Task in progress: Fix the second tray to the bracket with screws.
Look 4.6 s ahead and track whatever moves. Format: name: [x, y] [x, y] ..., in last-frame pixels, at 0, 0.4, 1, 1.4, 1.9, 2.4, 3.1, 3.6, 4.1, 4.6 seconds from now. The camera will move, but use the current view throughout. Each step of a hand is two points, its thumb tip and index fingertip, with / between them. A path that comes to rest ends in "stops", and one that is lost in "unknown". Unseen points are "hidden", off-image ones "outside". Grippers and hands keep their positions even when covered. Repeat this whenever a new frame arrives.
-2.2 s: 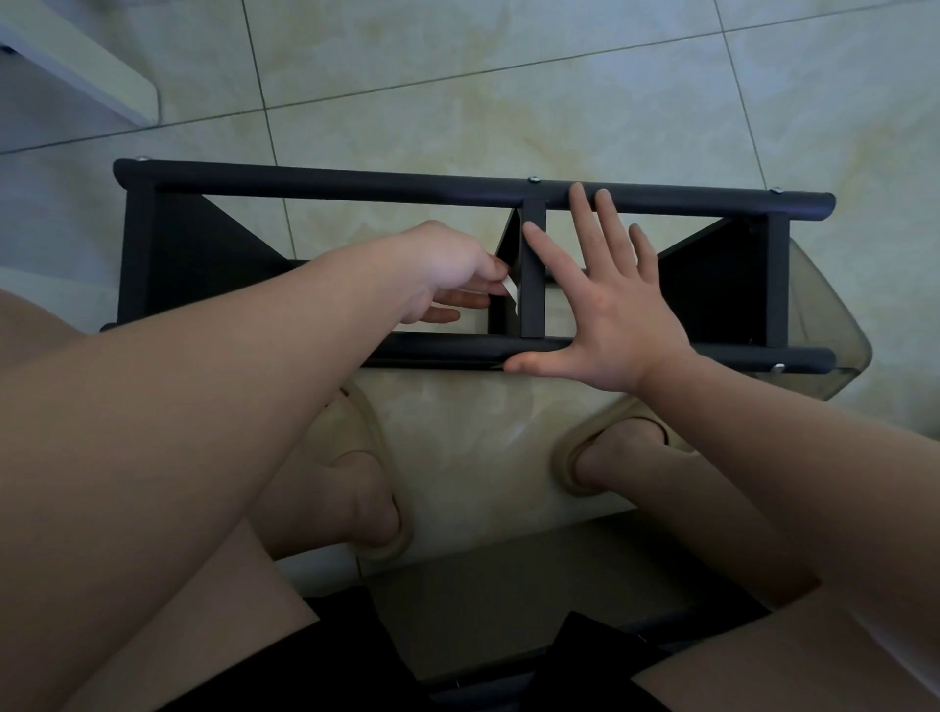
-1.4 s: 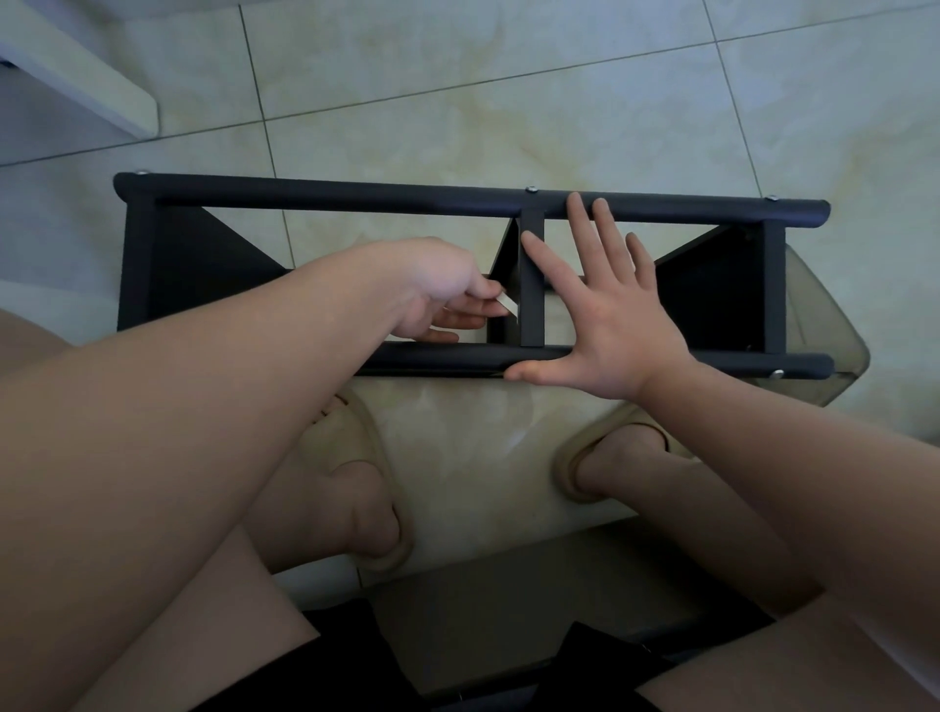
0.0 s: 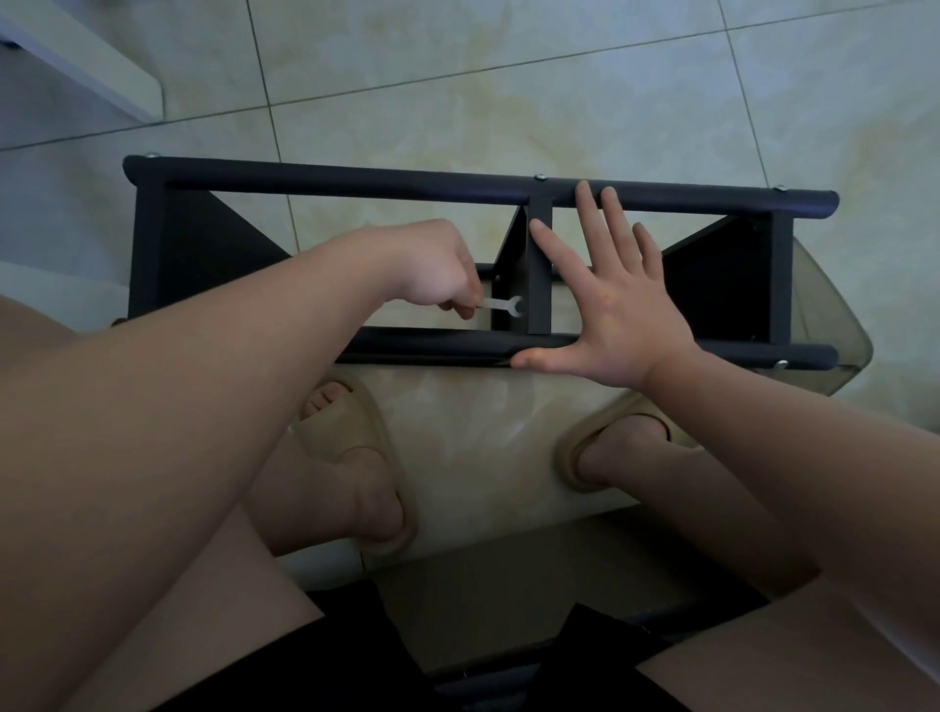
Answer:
small silver wrench: [501, 304] [511, 298] [518, 278] [520, 274] [521, 277] [518, 286] [510, 298] [507, 307] [495, 303] [510, 267]
left hand: [475, 299]/[481, 310] [501, 282]/[508, 283] [511, 263]/[514, 267] [510, 256]/[516, 261] [514, 262]/[518, 269] [513, 269]/[518, 279] [492, 285]/[499, 293] [485, 305]/[493, 316] [476, 295]/[486, 302] [494, 250]/[495, 250]

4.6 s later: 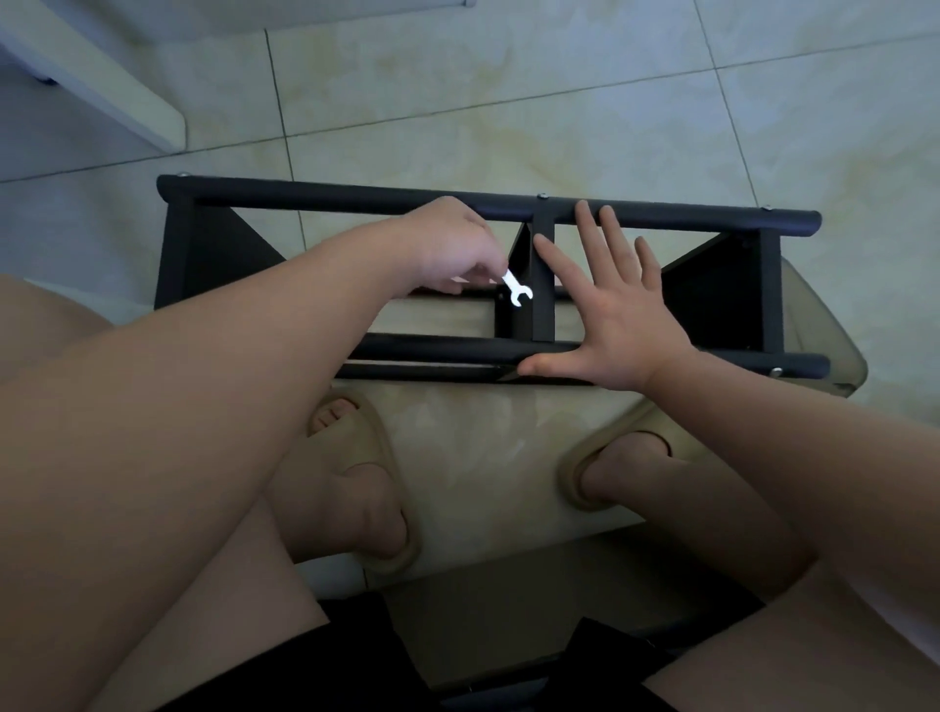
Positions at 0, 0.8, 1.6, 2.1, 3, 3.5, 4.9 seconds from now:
black three-tier shelf rack: [488, 279] [492, 283] [470, 210] [461, 216] [457, 208] [449, 213] [449, 216]
small silver wrench: [514, 286] [499, 128] [464, 111] [457, 266] [457, 244] [479, 285] [482, 278]
left hand: [499, 270]/[500, 270] [492, 130]/[475, 161] [445, 116]/[445, 133] [445, 260]/[441, 264] [454, 249]/[453, 249] [474, 271]/[476, 274] [479, 268]/[480, 274]
right hand: [517, 364]/[540, 237] [600, 218]/[591, 193] [588, 164]/[589, 152] [542, 309]/[549, 296] [479, 322]/[496, 225] [479, 322]/[498, 233] [480, 323]/[498, 233]

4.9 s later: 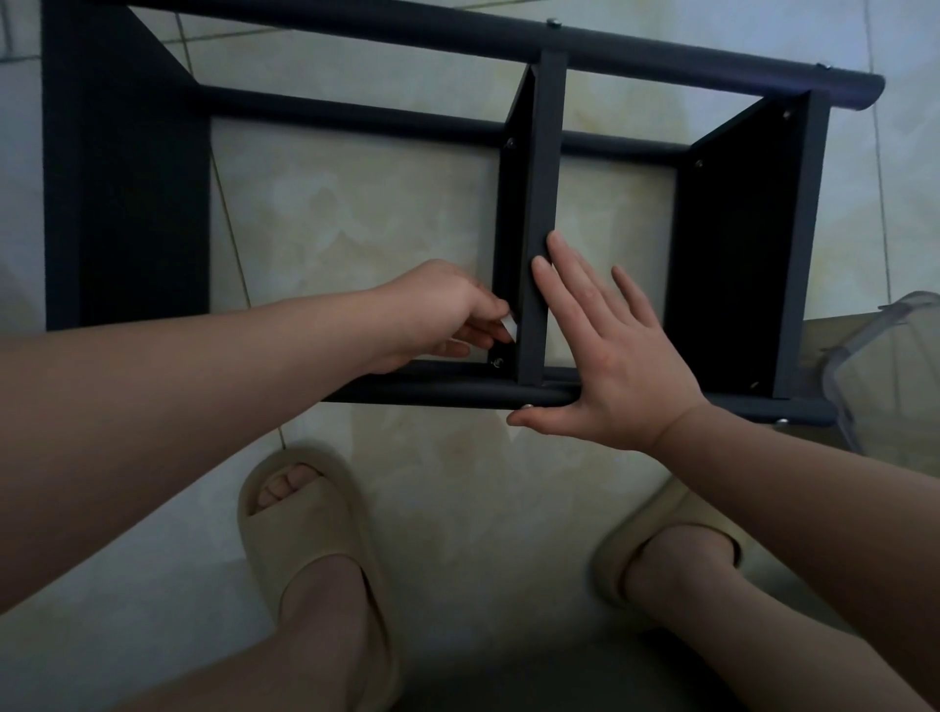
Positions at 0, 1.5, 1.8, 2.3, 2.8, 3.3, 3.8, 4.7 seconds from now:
small silver wrench: [510, 326] [493, 336] [501, 334] [508, 312] [508, 330] [512, 320] [513, 312] [498, 340]
left hand: [505, 308]/[507, 320] [471, 336]/[484, 329] [497, 315]/[505, 314] [501, 291]/[511, 295] [505, 310]/[512, 314] [507, 305]/[513, 312] [509, 294]/[517, 299] [475, 336]/[485, 343]

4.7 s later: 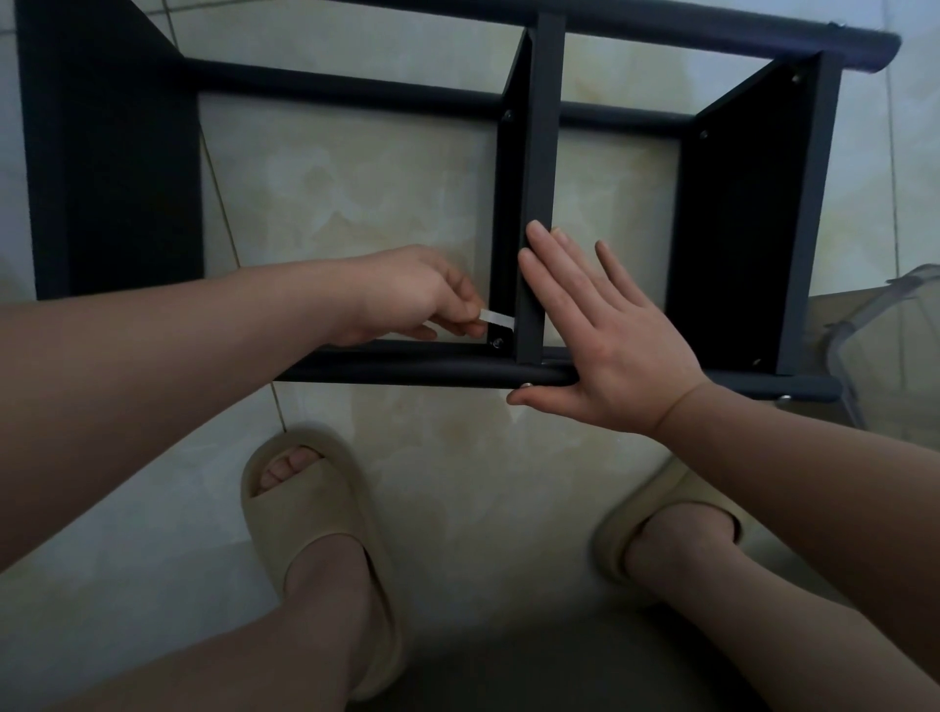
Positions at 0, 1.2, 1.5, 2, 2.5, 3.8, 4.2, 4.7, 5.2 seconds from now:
small silver wrench: [496, 319] [504, 309] [507, 293] [508, 299] [509, 300] [495, 330] [496, 328] [501, 315] [507, 287]
left hand: [473, 315]/[483, 322] [505, 281]/[503, 283] [502, 266]/[508, 268] [508, 279]/[514, 284] [507, 282]/[511, 291] [472, 338]/[479, 348] [478, 335]/[486, 335] [497, 295]/[501, 297] [498, 260]/[511, 270]

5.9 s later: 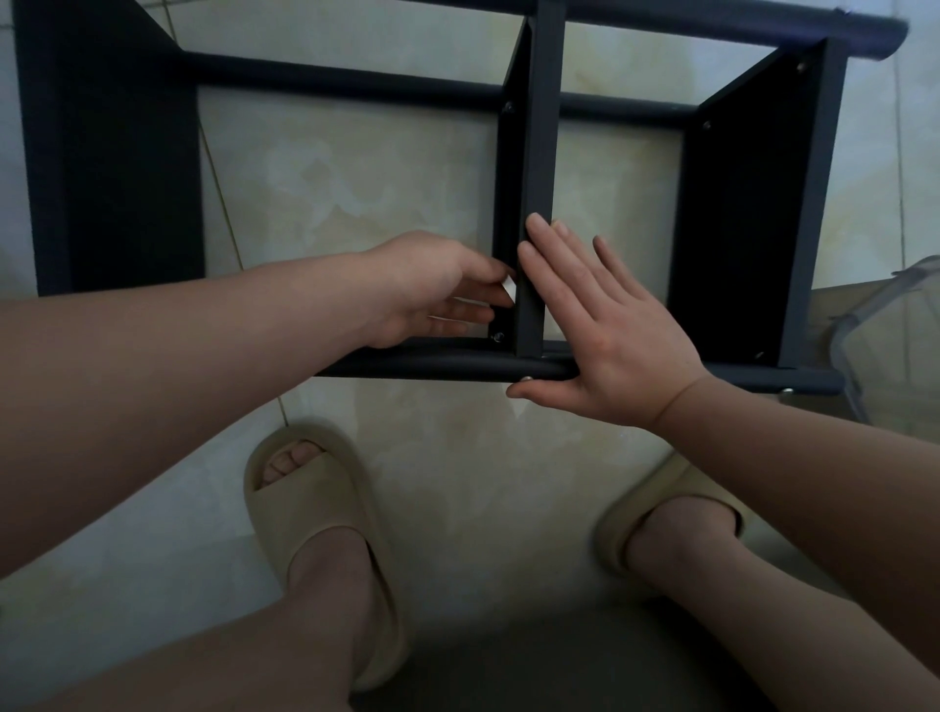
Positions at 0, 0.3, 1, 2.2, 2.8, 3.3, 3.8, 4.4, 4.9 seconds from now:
black three-tier shelf rack: [460, 194] [461, 193] [460, 193] [461, 195] [468, 196] [475, 219] [476, 167] [492, 367] [516, 440]
small silver wrench: [510, 288] [510, 290] [505, 299] [495, 330] outside outside outside [573, 440] [579, 466]
left hand: [501, 269]/[513, 278] [504, 275]/[511, 286] [501, 281]/[505, 293] [466, 346]/[474, 351] outside/[450, 32] outside outside [500, 451]/[505, 432] [522, 473]/[516, 466]
right hand: [507, 374]/[536, 240] [506, 374]/[536, 240] [506, 374]/[536, 240] [507, 374]/[533, 240] [581, 186]/[603, 44] [627, 16]/outside [775, 44]/outside [713, 515]/[693, 457] [652, 605]/[749, 397]

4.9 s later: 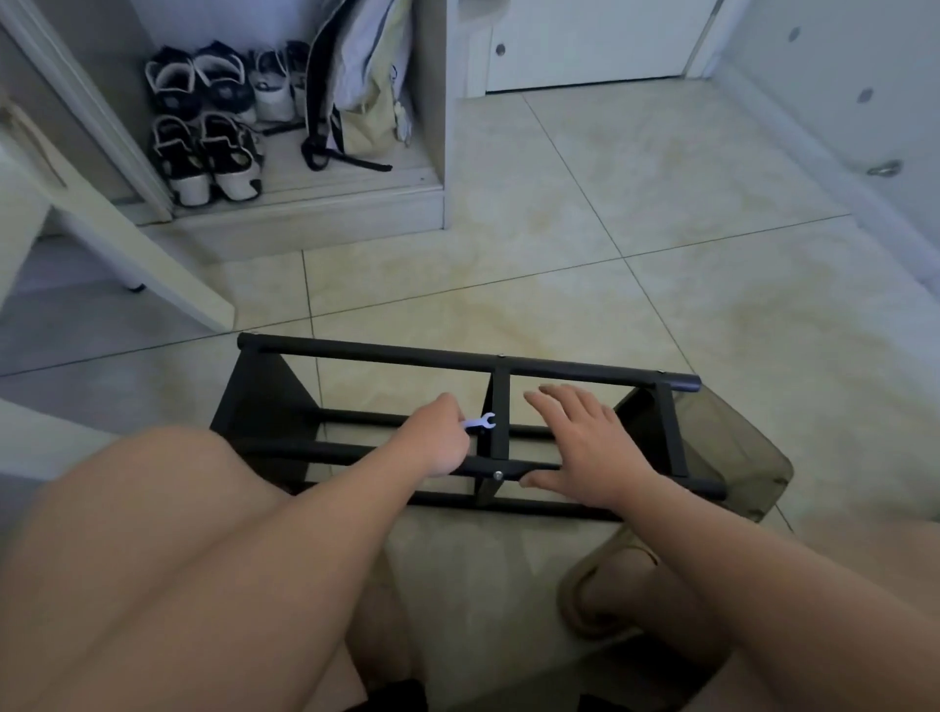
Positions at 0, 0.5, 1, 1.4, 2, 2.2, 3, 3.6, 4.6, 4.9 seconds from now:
small silver wrench: [479, 421] [463, 428] [479, 427] [481, 431] [485, 423] [485, 418] [485, 427] [480, 434] [473, 441] [477, 433]
left hand: [459, 425]/[457, 425] [450, 422]/[458, 424] [473, 427]/[476, 429] [482, 413]/[477, 415] [481, 406]/[486, 409] [483, 406]/[487, 408] [482, 414]/[485, 422] [466, 424]/[473, 431] [459, 439]/[465, 444] [469, 427]/[475, 428]
right hand: [518, 478]/[528, 389] [497, 472]/[514, 377] [495, 467]/[508, 379] stops

